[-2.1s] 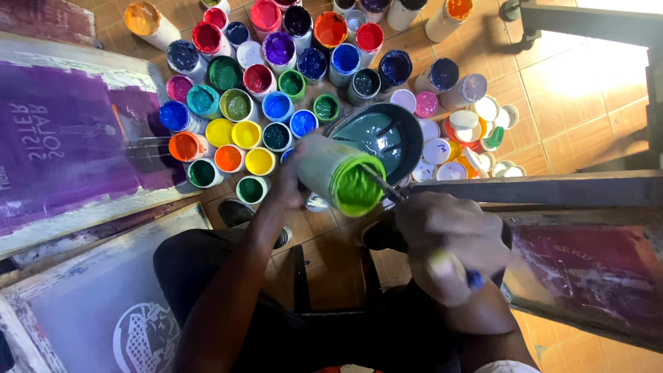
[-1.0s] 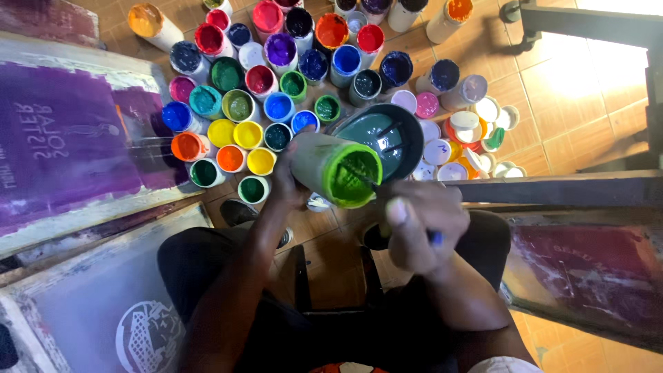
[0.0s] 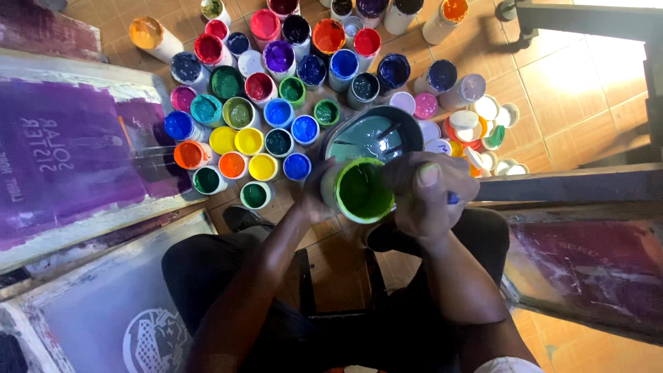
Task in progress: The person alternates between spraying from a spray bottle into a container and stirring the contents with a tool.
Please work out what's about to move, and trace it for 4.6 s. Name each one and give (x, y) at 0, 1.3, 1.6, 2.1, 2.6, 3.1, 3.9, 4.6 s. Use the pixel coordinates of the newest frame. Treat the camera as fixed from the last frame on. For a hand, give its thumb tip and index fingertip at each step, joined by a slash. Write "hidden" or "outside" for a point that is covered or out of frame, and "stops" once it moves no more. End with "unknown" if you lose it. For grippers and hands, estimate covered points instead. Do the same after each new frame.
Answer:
white jar of lime green paint: (357, 190) (332, 155) (327, 152) (346, 157) (341, 169) (346, 175) (338, 168) (337, 161)
blue-handled stirring tool: (409, 186) (413, 133) (395, 141) (412, 168) (417, 174) (401, 182) (392, 181) (383, 180)
left hand: (333, 159)/(350, 160) (283, 134)/(299, 129) (277, 133)/(293, 129) (301, 142)/(319, 139) (294, 136)/(313, 132) (303, 143)/(326, 141) (304, 140)/(329, 140) (300, 143)/(326, 145)
right hand: (416, 171)/(400, 192) (514, 106)/(460, 84) (483, 107)/(437, 127) (451, 167)/(423, 193) (428, 157)/(418, 200) (400, 191)/(394, 207) (385, 175)/(389, 205) (374, 185)/(389, 212)

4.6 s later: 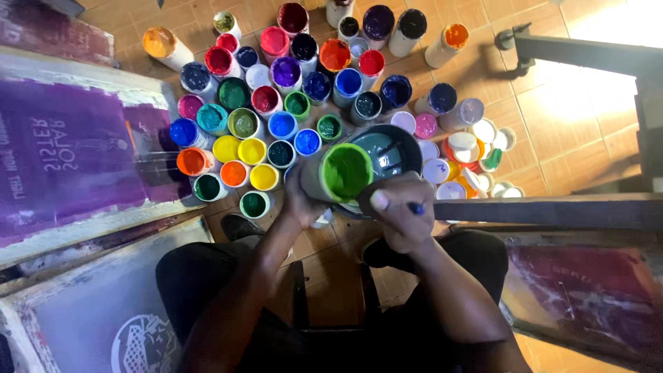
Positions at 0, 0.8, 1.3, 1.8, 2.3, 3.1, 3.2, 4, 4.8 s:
white jar of lime green paint: (337, 173) (349, 193) (337, 177) (336, 180) (352, 191) (348, 172) (356, 186) (345, 193) (338, 189)
blue-handled stirring tool: (381, 194) (401, 190) (382, 200) (392, 200) (395, 199) (406, 173) (408, 190) (391, 207) (385, 213)
left hand: (302, 155)/(327, 157) (314, 163)/(333, 160) (301, 155)/(323, 153) (295, 159)/(320, 156) (330, 168)/(346, 164) (305, 153)/(319, 153) (312, 159)/(323, 159) (311, 163)/(334, 158) (307, 161)/(327, 160)
right hand: (373, 198)/(386, 225) (402, 193)/(404, 213) (372, 204)/(385, 226) (389, 197)/(394, 223) (384, 196)/(396, 218) (400, 192)/(399, 206) (396, 201)/(396, 207) (384, 215)/(393, 232) (376, 225)/(391, 245)

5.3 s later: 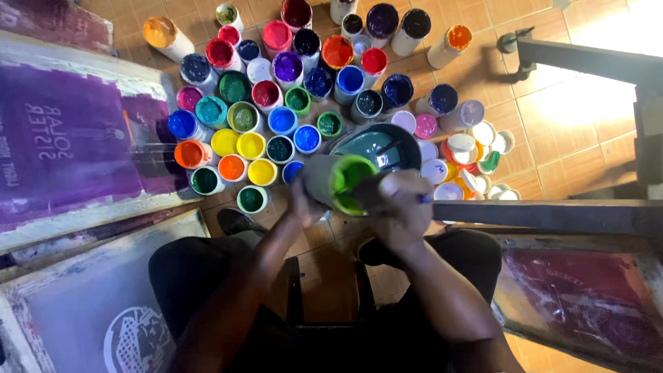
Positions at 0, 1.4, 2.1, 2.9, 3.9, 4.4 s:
white jar of lime green paint: (343, 183) (346, 192) (344, 194) (332, 187) (276, 147) (262, 128)
blue-handled stirring tool: (380, 196) (400, 193) (396, 194) (393, 193) (307, 127) (287, 80)
left hand: (306, 163)/(327, 164) (314, 161)/(333, 157) (317, 161)/(333, 162) (299, 154)/(323, 149) (253, 139)/(284, 131) (229, 144)/(262, 137)
right hand: (375, 205)/(377, 196) (397, 194)/(397, 215) (393, 195)/(385, 206) (405, 174)/(394, 215) (367, 165)/(372, 150) (316, 234)/(316, 214)

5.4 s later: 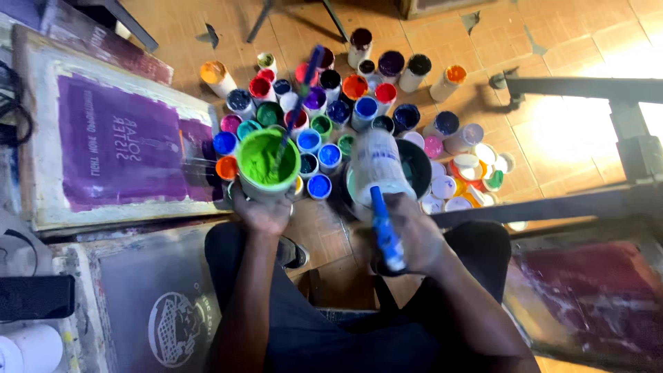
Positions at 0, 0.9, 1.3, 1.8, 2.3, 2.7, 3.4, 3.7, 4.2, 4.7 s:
white jar of lime green paint: (268, 163) (292, 168) (288, 148) (290, 148) (292, 149) (291, 150) (289, 149) stops
blue-handled stirring tool: (298, 106) (355, 179) (350, 145) (357, 152) (361, 152) (359, 155) (354, 152) (356, 153) (354, 151) (349, 147)
spray bottle with blue nozzle: (381, 192) (356, 218) (340, 183) (345, 174) (350, 172) (356, 168) (357, 171) (356, 169) (357, 176) (357, 175)
left hand: (236, 173)/(260, 155) (253, 148)/(270, 144) (249, 137)/(263, 131) (245, 131)/(262, 125) (247, 131)/(264, 125) (248, 132)/(265, 123) (246, 133)/(263, 124) stops
right hand: (372, 245)/(377, 229) (332, 211)/(320, 184) (321, 188)/(324, 172) (320, 174)/(323, 168) (325, 173)/(331, 170) (327, 172)/(326, 164) stops

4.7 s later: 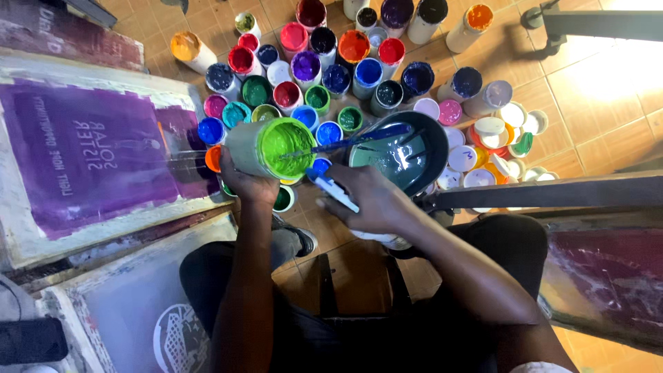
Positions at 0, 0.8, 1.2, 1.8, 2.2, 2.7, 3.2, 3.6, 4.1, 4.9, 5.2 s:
white jar of lime green paint: (271, 148) (276, 150) (277, 151) (282, 153) (284, 152) (288, 155) (291, 153) (293, 149) (291, 153) (293, 154) (267, 139)
blue-handled stirring tool: (347, 142) (352, 147) (356, 150) (362, 153) (364, 152) (368, 159) (373, 156) (376, 150) (371, 154) (372, 154) (326, 116)
spray bottle with blue nozzle: (354, 206) (352, 210) (358, 204) (368, 206) (363, 206) (365, 211) (363, 202) (364, 208) (364, 210) (368, 197) (348, 214)
left hand: (219, 145)/(237, 127) (225, 143)/(242, 125) (226, 141)/(245, 125) (229, 138)/(246, 124) (233, 138)/(251, 124) (233, 140)/(252, 126) (235, 135)/(252, 124) (238, 135)/(252, 125) (236, 137)/(250, 126) (241, 136)/(258, 127) (229, 144)/(246, 131)
right hand: (322, 201)/(320, 184) (325, 204)/(323, 191) (329, 200)/(325, 186) (334, 200)/(332, 189) (330, 203)/(332, 192) (336, 200)/(339, 198) (331, 197)/(336, 189) (331, 197)/(338, 192) (338, 203)/(344, 200) (342, 191)/(345, 190) (332, 217)/(328, 211)

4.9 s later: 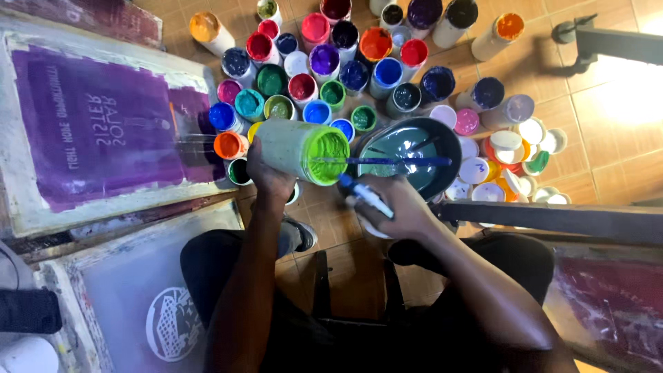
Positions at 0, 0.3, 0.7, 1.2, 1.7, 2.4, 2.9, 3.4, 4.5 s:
white jar of lime green paint: (302, 152) (278, 134) (265, 126) (281, 125) (319, 137) (357, 159) (358, 166) (367, 170) (360, 162)
blue-handled stirring tool: (382, 161) (340, 116) (323, 77) (342, 77) (396, 127) (440, 202) (417, 202) (448, 178) (426, 185)
spray bottle with blue nozzle: (374, 207) (352, 219) (323, 220) (339, 210) stops
left hand: (252, 129)/(270, 121) (239, 135)/(257, 124) (221, 135)/(248, 121) (234, 134)/(259, 122) (271, 127)/(288, 119) (316, 133)/(334, 130) (321, 134)/(338, 134) (334, 140)/(351, 139) (325, 139)/(344, 137)
right hand: (348, 198)/(352, 198) (336, 221)/(332, 214) (316, 221)/(308, 208) (339, 215)/(337, 210) (411, 156)/(425, 136) (485, 200)/(431, 225) (418, 192)/(404, 226) (426, 177)/(412, 200) (419, 161)/(408, 203)

